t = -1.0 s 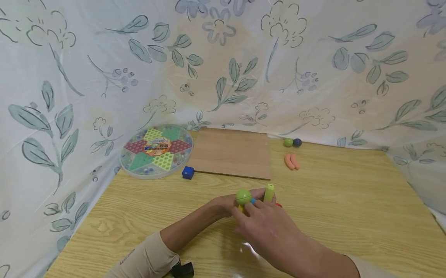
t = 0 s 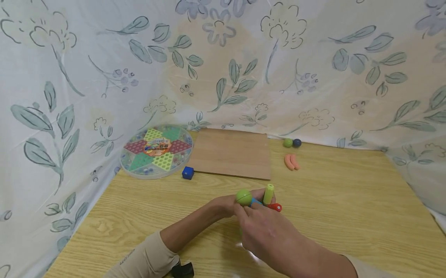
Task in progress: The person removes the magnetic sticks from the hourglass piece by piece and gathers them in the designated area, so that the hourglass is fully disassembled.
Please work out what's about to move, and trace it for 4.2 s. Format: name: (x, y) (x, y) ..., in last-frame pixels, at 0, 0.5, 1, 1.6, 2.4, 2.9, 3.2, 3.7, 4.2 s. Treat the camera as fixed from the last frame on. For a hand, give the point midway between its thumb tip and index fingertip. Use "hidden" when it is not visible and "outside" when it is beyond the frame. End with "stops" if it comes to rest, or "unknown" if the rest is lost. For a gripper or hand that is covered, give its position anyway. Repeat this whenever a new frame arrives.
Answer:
yellow curved magnetic stick: (240, 219) (240, 224) (273, 172) (288, 145) (302, 153) (303, 158) (299, 158) stops
right hand: (251, 228) (239, 226) (263, 179) (286, 148) (303, 154) (306, 158) (303, 159) (303, 156) (293, 146)

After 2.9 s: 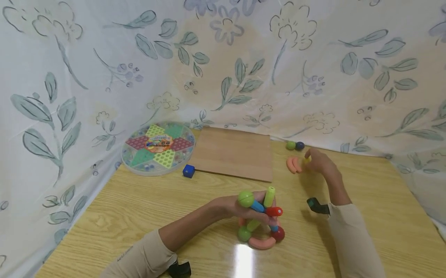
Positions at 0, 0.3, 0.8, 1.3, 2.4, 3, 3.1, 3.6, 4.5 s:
green magnetic ball: (245, 198) (245, 198) (245, 198) (245, 198) (245, 198) (245, 198) (245, 197) (250, 181) (315, 127)
right hand: (310, 162) (306, 162) (306, 159) (297, 148) (242, 198) (244, 205) (244, 203) (248, 189) (315, 127)

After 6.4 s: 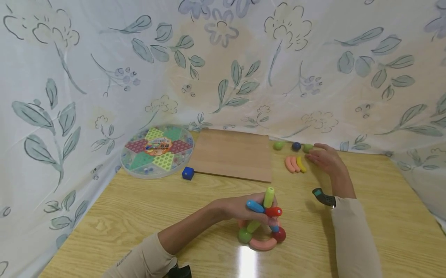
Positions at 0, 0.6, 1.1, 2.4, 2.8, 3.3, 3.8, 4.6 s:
short red magnetic stick: (274, 212) (274, 212) (274, 212) (274, 212) (274, 212) (275, 212) (282, 207) (302, 178)
right hand: (315, 148) (315, 149) (316, 148) (291, 174) (279, 221) (277, 221) (283, 213) (299, 175)

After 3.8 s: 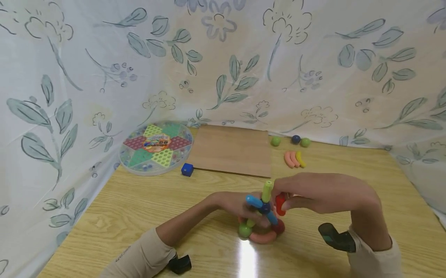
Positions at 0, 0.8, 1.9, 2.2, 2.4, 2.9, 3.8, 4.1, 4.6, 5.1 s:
short red magnetic stick: (281, 205) (301, 175) (296, 181) stops
short lime green magnetic stick: (267, 191) (267, 191) (267, 191) (267, 191) (269, 188) (268, 186) (306, 169) (303, 179) stops
left hand: (269, 224) (270, 222) (272, 221) (272, 216) (271, 214) (271, 214) (270, 220) stops
right hand: (282, 210) (298, 171) (290, 176) (273, 194) (270, 197) (270, 194) (307, 172) (305, 177) (297, 177) (297, 180)

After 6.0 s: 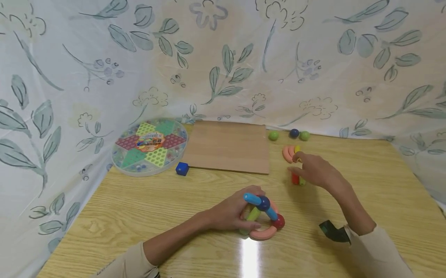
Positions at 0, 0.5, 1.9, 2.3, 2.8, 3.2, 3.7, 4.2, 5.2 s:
short blue magnetic stick: (252, 199) (252, 199) (253, 200) (254, 198) (256, 192) (255, 195) (295, 146) (312, 173) (303, 174)
left hand: (269, 219) (270, 217) (268, 214) (268, 214) (268, 209) (270, 212) (267, 213) stops
right hand: (292, 167) (267, 182) (256, 207) (258, 208) (259, 202) (258, 203) (297, 157) (319, 178) (297, 175)

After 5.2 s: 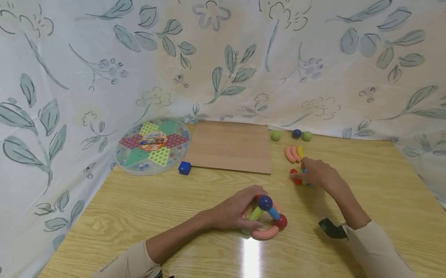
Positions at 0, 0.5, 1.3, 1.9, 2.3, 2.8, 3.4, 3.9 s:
short blue magnetic stick: (306, 174) (310, 183) (310, 182) (308, 175) (308, 175) (308, 174) (307, 174) hidden
right hand: (300, 175) (298, 175) (298, 174) (299, 181) (301, 181) (299, 181) (300, 180) (287, 179)

